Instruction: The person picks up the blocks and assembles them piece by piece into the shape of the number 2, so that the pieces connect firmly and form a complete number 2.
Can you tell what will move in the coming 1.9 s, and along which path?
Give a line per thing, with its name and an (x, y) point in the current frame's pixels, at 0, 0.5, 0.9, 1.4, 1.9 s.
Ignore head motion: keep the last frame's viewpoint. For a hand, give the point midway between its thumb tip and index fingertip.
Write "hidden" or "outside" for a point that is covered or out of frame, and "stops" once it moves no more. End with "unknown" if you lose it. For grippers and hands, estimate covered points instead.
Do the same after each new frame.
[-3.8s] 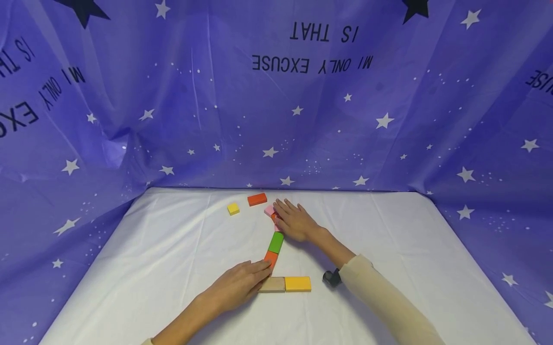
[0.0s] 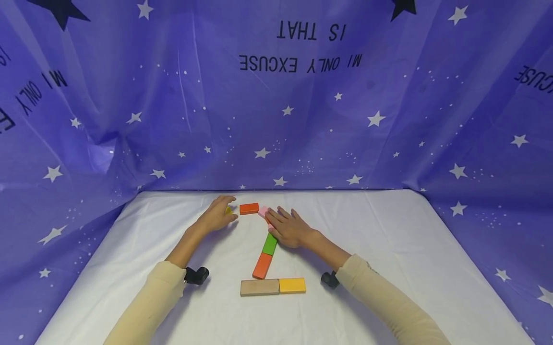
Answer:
left hand: (234, 207) (223, 210) (225, 211) (230, 210) unknown

